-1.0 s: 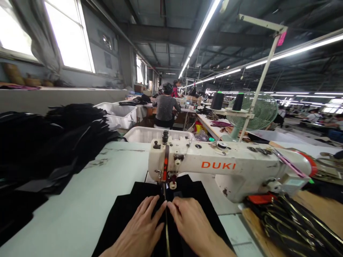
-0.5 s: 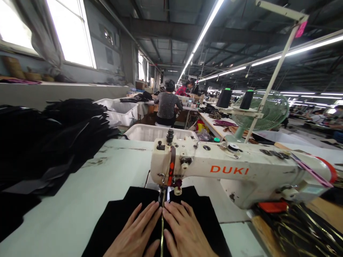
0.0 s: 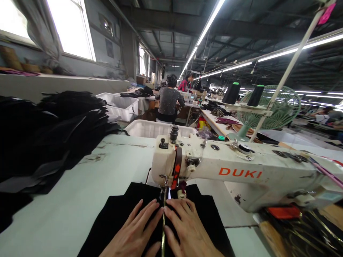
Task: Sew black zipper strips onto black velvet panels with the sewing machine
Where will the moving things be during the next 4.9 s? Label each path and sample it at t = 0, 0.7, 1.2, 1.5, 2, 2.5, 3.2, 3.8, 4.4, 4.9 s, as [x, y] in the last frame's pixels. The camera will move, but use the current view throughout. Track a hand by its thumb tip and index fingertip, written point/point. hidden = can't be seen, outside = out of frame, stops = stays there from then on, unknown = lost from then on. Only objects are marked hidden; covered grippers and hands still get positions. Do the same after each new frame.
black velvet panel with zipper attached: [196, 225] [195, 217] [195, 216] [196, 216] [196, 214] [195, 212] [203, 243] [202, 241] [203, 252] [197, 227]
plain black velvet panel: [128, 223] [130, 214] [131, 214] [131, 214] [133, 209] [132, 210] [120, 247] [115, 255] [117, 254] hidden
left hand: [153, 236]/[163, 211] [154, 230]/[166, 208] [154, 232]/[166, 208] [155, 229]/[166, 207] [158, 223]/[169, 201] [158, 223]/[168, 199] outside outside outside unknown
right hand: [165, 223]/[162, 209] [165, 218]/[164, 207] [167, 219]/[163, 207] [165, 218]/[164, 205] [166, 213]/[165, 200] [168, 210]/[164, 198] outside outside outside unknown

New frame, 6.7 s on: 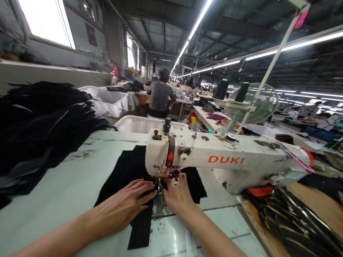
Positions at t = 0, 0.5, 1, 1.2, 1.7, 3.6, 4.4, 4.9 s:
left hand: [144, 203]/[161, 194] [145, 204]/[161, 195] [144, 198]/[157, 190] [139, 202]/[160, 195] [138, 198]/[162, 187] [108, 181]/[106, 160] outside outside
right hand: [165, 186]/[163, 181] [167, 192]/[163, 182] [160, 191]/[160, 192] [159, 192]/[160, 192] [162, 191]/[158, 190] unknown

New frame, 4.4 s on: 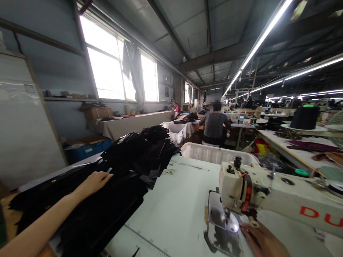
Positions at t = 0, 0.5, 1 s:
left hand: [113, 177]/[111, 175] [126, 188]/[121, 187] [129, 186]/[120, 187]

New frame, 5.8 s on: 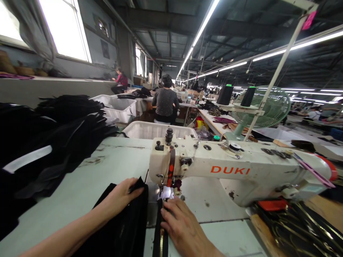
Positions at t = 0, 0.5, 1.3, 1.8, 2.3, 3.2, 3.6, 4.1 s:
black velvet panel with white label: [122, 220] [127, 223] [127, 219] [128, 218] [132, 211] [129, 212] [129, 218] [121, 228]
black zipper strip with gold teeth: [161, 234] [162, 237] [163, 231] [163, 229] [164, 222] [164, 222] [164, 231] [161, 242]
left hand: [144, 188]/[142, 192] [146, 231]/[159, 207] [150, 225]/[163, 204] [149, 225]/[162, 204] [150, 216]/[164, 198] [150, 217]/[164, 199] [151, 229]/[164, 205] [126, 250]/[137, 237]
right hand: [162, 222]/[159, 212] [161, 222]/[159, 211] [161, 220]/[159, 210] [169, 216]/[160, 204] [168, 210]/[161, 197] [168, 209]/[161, 197] [174, 216]/[162, 201] outside

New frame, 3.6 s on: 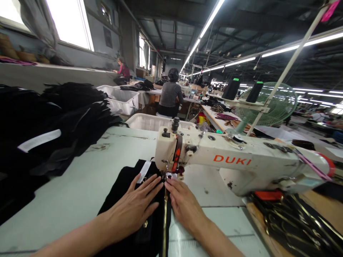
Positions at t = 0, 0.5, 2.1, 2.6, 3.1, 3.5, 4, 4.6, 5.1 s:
black velvet panel with white label: [133, 200] [127, 211] [125, 219] [129, 203] [133, 190] [133, 193] [134, 192] [135, 198] [133, 198]
black zipper strip with gold teeth: [166, 213] [163, 220] [165, 222] [164, 206] [165, 196] [165, 205] [165, 205] [165, 207] [166, 210]
left hand: [154, 211]/[166, 190] [133, 223]/[141, 215] outside unknown
right hand: [175, 200]/[164, 187] outside/[159, 240] outside [171, 206]/[159, 199] [177, 190]/[167, 181] [173, 185]/[167, 181] [171, 180]/[170, 181] [172, 181]/[171, 181] [177, 174]/[175, 168]

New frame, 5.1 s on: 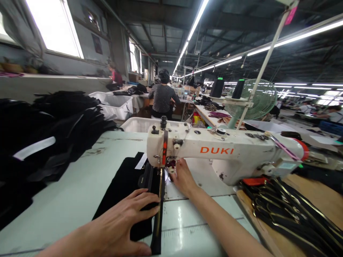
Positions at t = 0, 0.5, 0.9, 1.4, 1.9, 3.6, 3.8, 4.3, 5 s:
black velvet panel with white label: [130, 191] [129, 181] [133, 171] [135, 168] [134, 165] [185, 186] [185, 190] [186, 195] [187, 191]
black zipper strip with gold teeth: [160, 200] [160, 190] [159, 182] [161, 178] [159, 173] [160, 191] [158, 195] [159, 197] [160, 198]
plain black velvet panel: hidden hidden hidden hidden hidden [43, 147] [48, 160] [87, 175] [131, 192]
left hand: [146, 253]/[165, 210] [151, 224]/[166, 198] [148, 216]/[162, 185] [146, 212]/[158, 183] [149, 205]/[159, 178] [47, 129]/[40, 129] [68, 146]/[71, 155] unknown
right hand: [171, 170]/[170, 164] [171, 185]/[161, 176] [170, 189]/[159, 186] [169, 193]/[158, 188] [170, 186]/[159, 179] [172, 198]/[163, 189] [168, 203]/[158, 194] [160, 218]/[153, 201] [167, 201]/[159, 188]

